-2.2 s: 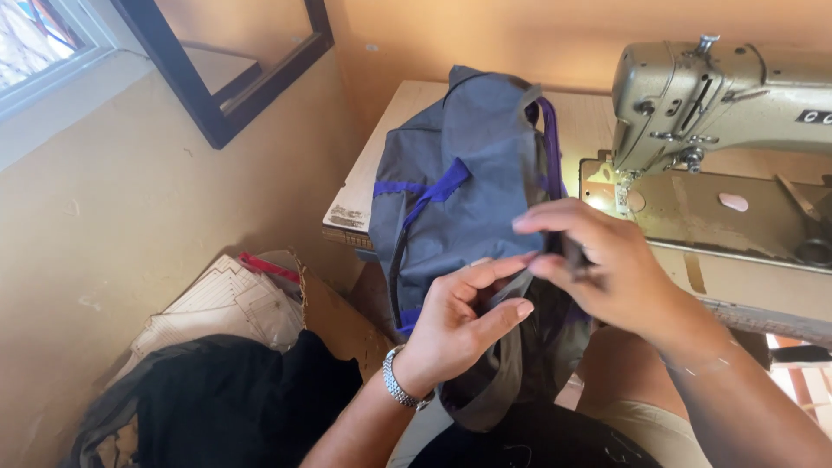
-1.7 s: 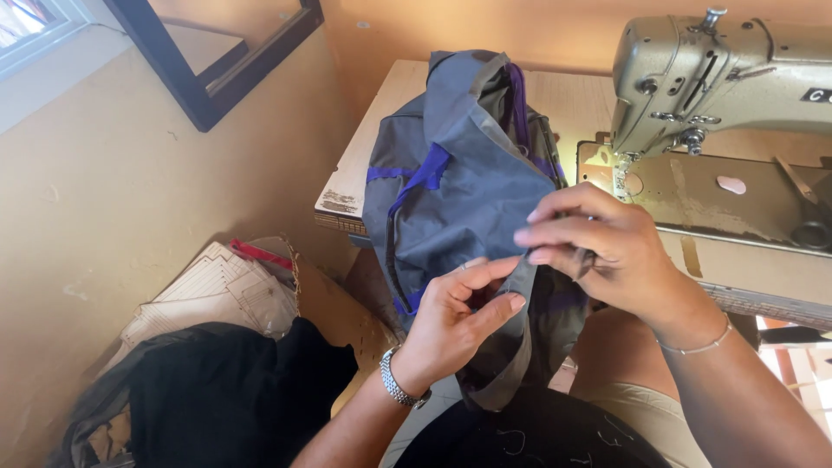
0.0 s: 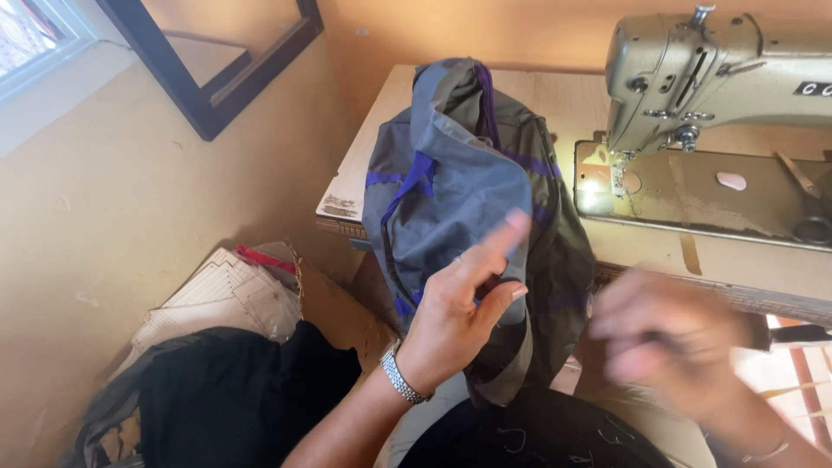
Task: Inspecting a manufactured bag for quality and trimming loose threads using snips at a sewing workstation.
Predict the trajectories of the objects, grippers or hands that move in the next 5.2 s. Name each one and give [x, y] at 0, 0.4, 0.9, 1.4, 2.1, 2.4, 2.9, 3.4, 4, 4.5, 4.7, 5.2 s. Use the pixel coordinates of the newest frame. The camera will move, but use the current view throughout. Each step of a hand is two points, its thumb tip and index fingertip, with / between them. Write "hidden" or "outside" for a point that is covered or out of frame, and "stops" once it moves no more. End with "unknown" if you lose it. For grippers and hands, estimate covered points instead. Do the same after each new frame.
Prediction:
gray bag with purple straps: [478, 218] [495, 156] [497, 165] [469, 189] [504, 177] [499, 157] [505, 202] [497, 201] [507, 199] [496, 225] stops
small metal thread snips: [657, 343] [591, 346] [636, 279] [612, 280] [701, 235] [618, 328] [652, 297] [598, 298] [644, 327] [596, 302] [610, 289] [782, 265]
left hand: [521, 288]/[514, 225] [517, 207]/[553, 184] [576, 236]/[543, 234] [582, 234]/[566, 245] [566, 248]/[555, 242] [552, 233]/[555, 232] [582, 283]/[586, 246] [574, 268]/[575, 235] [546, 278]/[549, 254] [542, 351]/[530, 339] [527, 345]/[547, 311] [517, 358]/[537, 319]
right hand: [614, 356]/[610, 346] [542, 346]/[570, 332] [610, 287]/[601, 250] [628, 246]/[610, 247] [659, 223]/[644, 234] [590, 335]/[591, 305] [613, 308]/[607, 298] [597, 266]/[603, 272] [628, 307]/[593, 288] [569, 302]/[555, 273] [570, 296]/[563, 273] [702, 254]/[686, 282]

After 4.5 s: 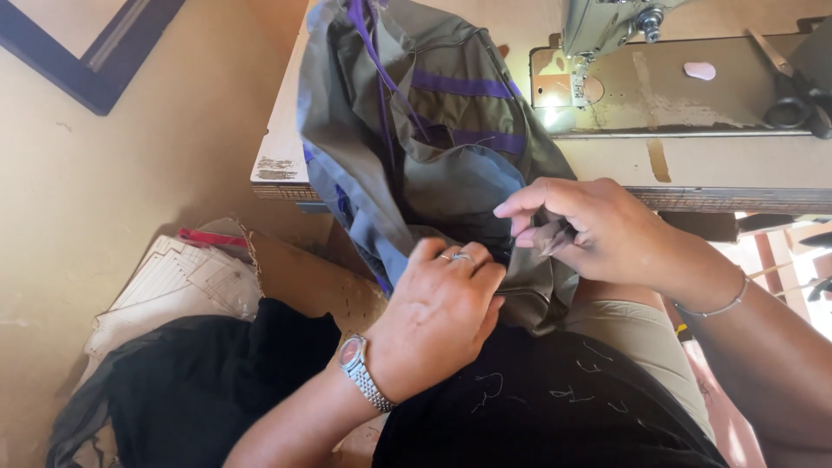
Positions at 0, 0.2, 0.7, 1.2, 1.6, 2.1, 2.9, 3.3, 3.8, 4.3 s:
gray bag with purple straps: [435, 169] [439, 169] [442, 172] [440, 175] [438, 179] [431, 185] [432, 177] [450, 176] [426, 167] [428, 173]
small metal thread snips: [555, 238] [568, 222] [756, 169] [526, 253] [529, 266] [533, 281] [512, 311] [466, 361] [473, 182] [513, 183]
left hand: [503, 301]/[488, 291] [487, 296]/[505, 255] [479, 311]/[496, 265] [482, 301]/[497, 259] [486, 306]/[496, 258] [483, 310]/[491, 262] [465, 244]/[475, 233] [456, 216]/[437, 169] [457, 244]/[441, 169] [454, 248]/[448, 174]
right hand: [528, 241]/[507, 213] [526, 236]/[515, 213] [664, 169]/[648, 204] [527, 258]/[524, 237] [560, 235]/[538, 241] [498, 290]/[521, 281] [478, 323]/[507, 277] [460, 397]/[460, 357] [474, 195]/[475, 161] [481, 178]/[453, 162]

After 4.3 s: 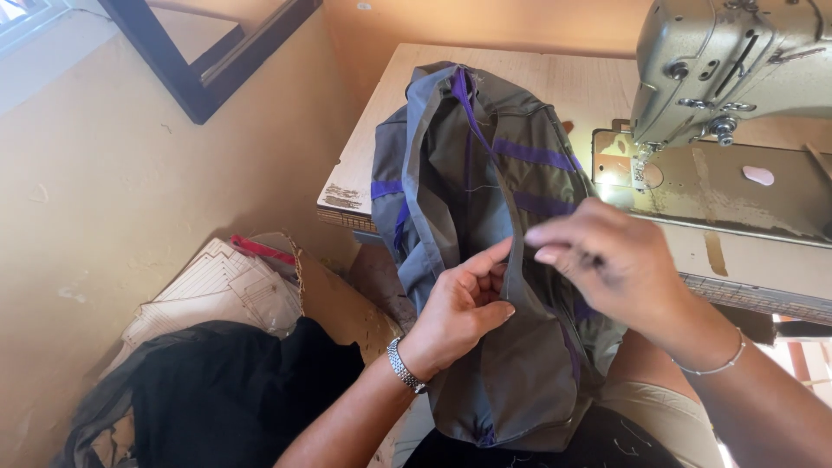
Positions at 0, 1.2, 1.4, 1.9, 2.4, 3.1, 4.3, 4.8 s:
gray bag with purple straps: [501, 234] [508, 237] [506, 233] [503, 221] [518, 231] [486, 235] [543, 244] [520, 232]
small metal thread snips: [591, 260] hidden hidden hidden hidden [647, 249] [674, 284] [676, 296]
left hand: [515, 308]/[519, 238] [505, 304]/[500, 239] [493, 249]/[454, 195] [452, 92]/[416, 92] [422, 122]/[423, 120] [299, 125]/[287, 67] [542, 182]/[533, 200] [417, 91]/[425, 101]
right hand: [559, 250]/[537, 231] [652, 298]/[641, 291] [630, 343]/[628, 331] [512, 246]/[517, 210] [533, 351]/[528, 354] [609, 252]/[627, 234] [632, 280]/[653, 252] [635, 294]/[652, 263]

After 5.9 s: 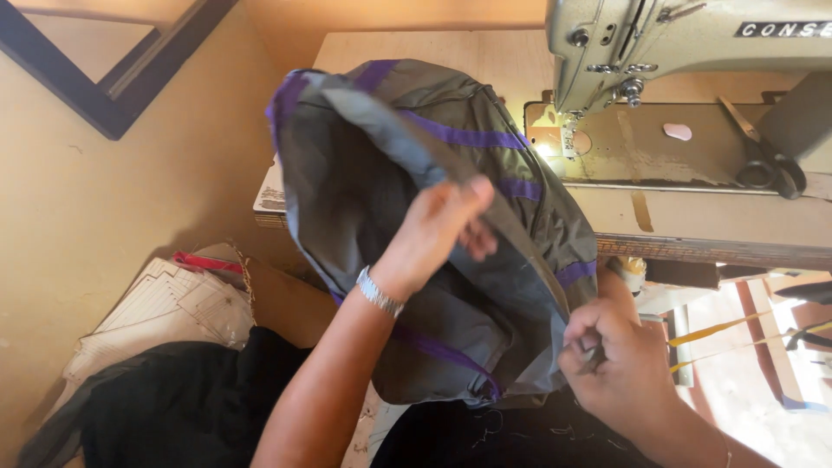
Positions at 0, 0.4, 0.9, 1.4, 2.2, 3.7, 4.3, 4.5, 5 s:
gray bag with purple straps: [442, 247] [426, 230] [453, 232] [491, 223] [468, 221] [453, 216] stops
small metal thread snips: [594, 351] [595, 346] hidden hidden [547, 229] [577, 260] [559, 262] [557, 261] [554, 251]
left hand: [486, 188]/[486, 220] [519, 271]/[516, 277] [333, 153]/[249, 75] [426, 169]/[410, 179] [441, 217]/[452, 207] [520, 238]/[479, 271] [525, 238]/[479, 272] [527, 239]/[480, 272] [535, 245]/[539, 251]
right hand: [573, 349]/[573, 343] [574, 347]/[577, 341] [639, 324]/[641, 314] [708, 319]/[687, 301] [498, 214]/[507, 209] [579, 269]/[578, 239] [571, 259]/[576, 257] [574, 255]/[575, 260] [563, 245]/[568, 253]

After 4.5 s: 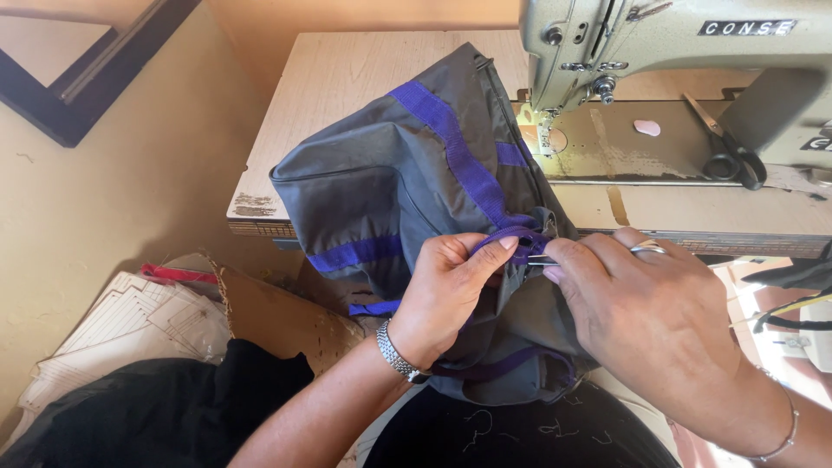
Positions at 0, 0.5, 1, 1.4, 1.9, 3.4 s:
left hand: [514, 239]/[468, 274] [521, 244]/[525, 250] [516, 246]/[520, 250] [523, 254]/[523, 254] [523, 254]/[526, 257] [524, 258]/[530, 256]
right hand: [561, 254]/[562, 258] [550, 244]/[555, 252] [546, 261]/[556, 254] [558, 265]/[560, 254] [567, 259]/[572, 252] [546, 267]/[574, 256]

